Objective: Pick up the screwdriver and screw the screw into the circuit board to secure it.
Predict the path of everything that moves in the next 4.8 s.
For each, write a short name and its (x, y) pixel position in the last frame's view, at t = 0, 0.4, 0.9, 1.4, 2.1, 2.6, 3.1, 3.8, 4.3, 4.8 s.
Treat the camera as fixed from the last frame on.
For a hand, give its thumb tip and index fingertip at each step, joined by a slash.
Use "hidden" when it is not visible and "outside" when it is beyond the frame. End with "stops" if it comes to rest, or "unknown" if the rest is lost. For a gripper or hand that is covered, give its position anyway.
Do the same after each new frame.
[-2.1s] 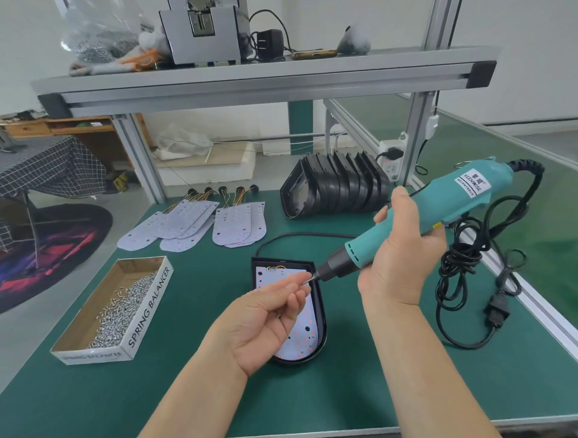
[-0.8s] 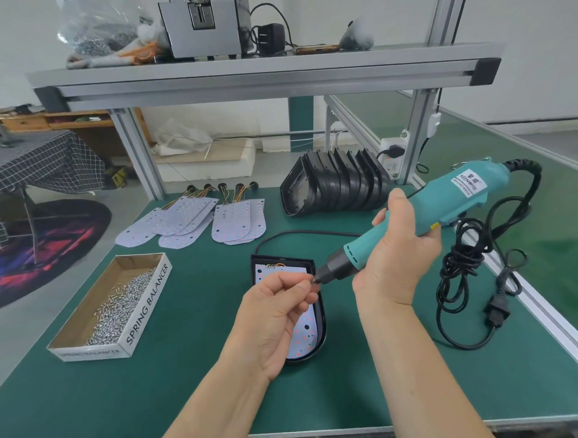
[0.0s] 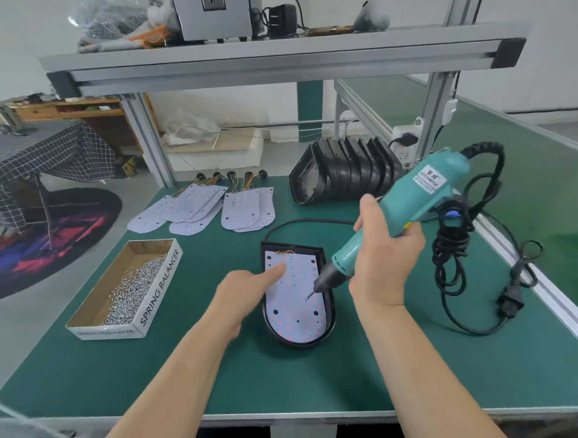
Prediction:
teal electric screwdriver: (393, 215) (366, 229) (356, 235) (342, 235) (399, 189) (406, 176) (400, 180) (346, 173) (321, 177) (315, 183)
left hand: (288, 264)/(268, 290) (290, 289)/(281, 292) (291, 289)/(280, 290) (290, 290)/(281, 293) (268, 260)/(278, 258) (288, 263)/(299, 257) (293, 264)/(298, 256) (275, 261)/(260, 281) (281, 275)/(272, 279) (281, 278)/(278, 280)
right hand: (367, 197)/(374, 216) (334, 219)/(340, 235) (327, 227)/(332, 240) (311, 230)/(323, 250) (384, 159)/(391, 176) (379, 148)/(387, 162) (376, 157)/(382, 175) (325, 157)/(332, 172) (296, 165)/(306, 179) (291, 175)/(302, 189)

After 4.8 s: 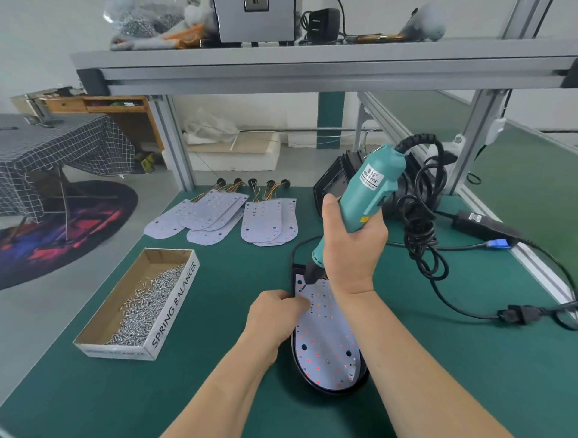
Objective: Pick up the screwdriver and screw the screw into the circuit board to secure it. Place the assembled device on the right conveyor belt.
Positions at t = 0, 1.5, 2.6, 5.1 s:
teal electric screwdriver: (358, 208) (488, 268) (443, 284) (443, 284)
assembled black casing with white circuit board: (327, 329) (332, 333) (328, 298) outside
left hand: (306, 306)/(302, 306) (314, 310)/(305, 304) (306, 288)/(292, 301) (313, 301)/(322, 300)
right hand: (330, 196)/(341, 213) (481, 237)/(513, 246) (384, 259)/(382, 259) outside

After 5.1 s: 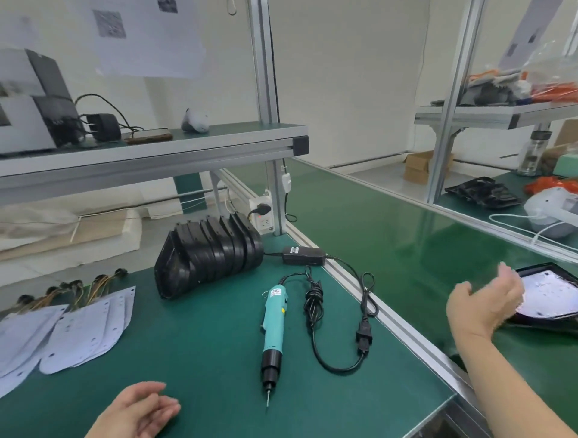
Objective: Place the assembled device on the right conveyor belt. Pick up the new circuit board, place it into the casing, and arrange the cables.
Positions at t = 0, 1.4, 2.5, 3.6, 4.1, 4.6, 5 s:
black plastic casing: (176, 267) (159, 271) (153, 340) (163, 383) (128, 411) outside outside
white LED circuit board with cable: hidden (68, 334) (17, 336) (38, 303) (171, 364) (172, 351) (124, 216)
left hand: (159, 401)/(168, 393) outside (37, 339)/outside (54, 338)/(14, 287) (179, 437)/(136, 337) (145, 340)/(147, 354) (76, 220)/(83, 224)
right hand: (468, 289)/(501, 270) (171, 283)/(179, 288) (210, 331)/(183, 324) (212, 328)/(213, 319) unknown

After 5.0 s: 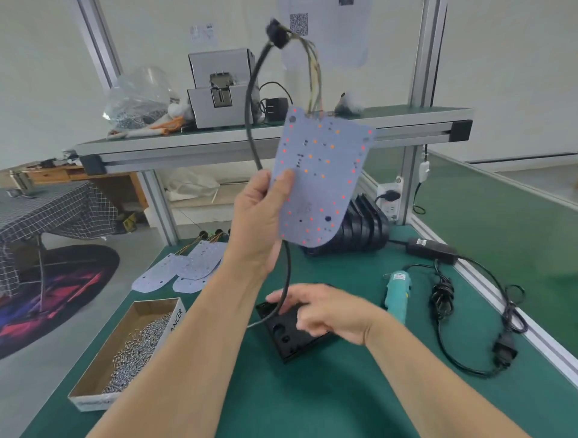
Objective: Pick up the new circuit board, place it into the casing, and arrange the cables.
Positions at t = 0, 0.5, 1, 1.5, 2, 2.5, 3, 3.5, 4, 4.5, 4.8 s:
black plastic casing: (296, 331) (296, 331) (296, 331) (296, 331) (296, 331) (324, 321) (323, 294) (311, 293) (282, 280) (315, 313) (311, 324)
white LED circuit board with cable: (321, 176) (236, 237) (251, 288) (258, 274) (261, 275) (265, 275) (267, 281) (292, 279) (256, 278) (290, 314) (285, 326)
left hand: (291, 174)/(292, 179) (221, 237)/(237, 232) (240, 287)/(253, 287) (244, 275)/(256, 271) (248, 274)/(261, 271) (251, 271)/(269, 270) (257, 287)/(272, 278) (275, 276)/(291, 269) (239, 281)/(255, 259) (269, 319)/(287, 313) (262, 320)/(263, 316)
right hand: (301, 322)/(271, 301) (320, 242)/(320, 259) (305, 257)/(305, 271) (306, 291)/(306, 300) (315, 264)/(321, 274) (301, 306)/(301, 303) (305, 251)/(319, 249) (316, 238)/(295, 249) (377, 275)/(379, 281) (272, 192)/(277, 209) (269, 214)/(264, 195)

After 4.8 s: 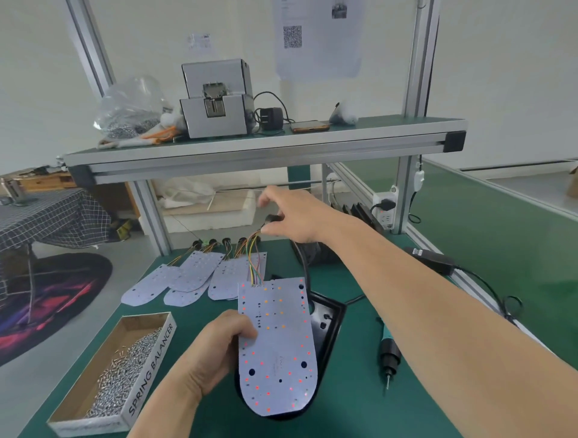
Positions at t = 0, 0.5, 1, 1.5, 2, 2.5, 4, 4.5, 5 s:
black plastic casing: (303, 350) (279, 321) (290, 323) (290, 322) (285, 319) (291, 323) (291, 318) (280, 312) (287, 323)
white LED circuit board with cable: (277, 345) (242, 324) (256, 322) (264, 326) (275, 332) (266, 324) (266, 315) (277, 319) (289, 316)
left hand: (254, 339)/(255, 334) (227, 311)/(247, 307) (239, 305)/(259, 301) (253, 304)/(269, 306) (271, 307)/(283, 313) (253, 300)/(271, 302) (245, 293)/(263, 289) (264, 296)/(268, 309) (264, 280)/(254, 256)
right hand: (262, 227)/(257, 207) (281, 225)/(287, 220) (287, 270)/(297, 269) (292, 273)/(299, 253) (295, 276)/(303, 274) (307, 284)/(302, 287) (339, 228)/(296, 260) (332, 235)/(328, 252) (306, 259)/(305, 273)

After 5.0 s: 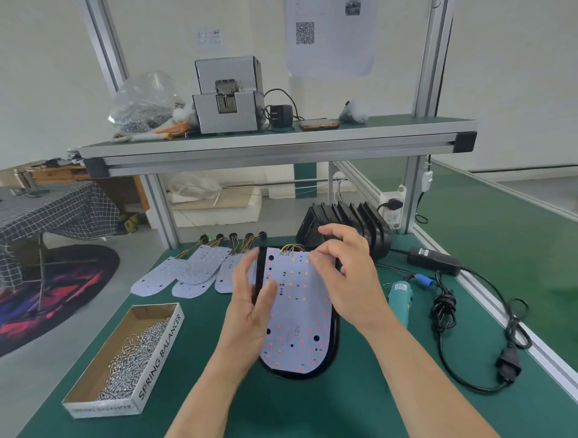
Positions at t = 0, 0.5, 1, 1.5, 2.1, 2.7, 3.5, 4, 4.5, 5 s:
black plastic casing: (298, 312) (293, 312) (284, 330) (282, 332) (279, 342) (274, 334) (272, 323) (266, 328) (252, 330) (257, 344)
white LED circuit board with cable: (296, 310) (293, 312) (283, 330) (281, 331) (280, 341) (273, 332) (272, 323) (271, 335) (254, 337) hidden
left hand: (273, 273)/(263, 250) (270, 279)/(279, 282) (269, 293)/(270, 287) (267, 288)/(266, 272) (263, 293)/(268, 286) (265, 290)/(263, 274) (273, 297)/(262, 289) (258, 318)/(260, 305) (230, 323)/(235, 305) (286, 299)/(295, 248)
right hand: (313, 254)/(312, 268) (312, 259)/(318, 266) (310, 283)/(308, 278) (306, 284)/(304, 279) (294, 314)/(279, 311) (303, 280)/(289, 275) (290, 298)/(288, 288) (314, 286)/(296, 271) (305, 287)/(302, 293) (276, 278)/(287, 289)

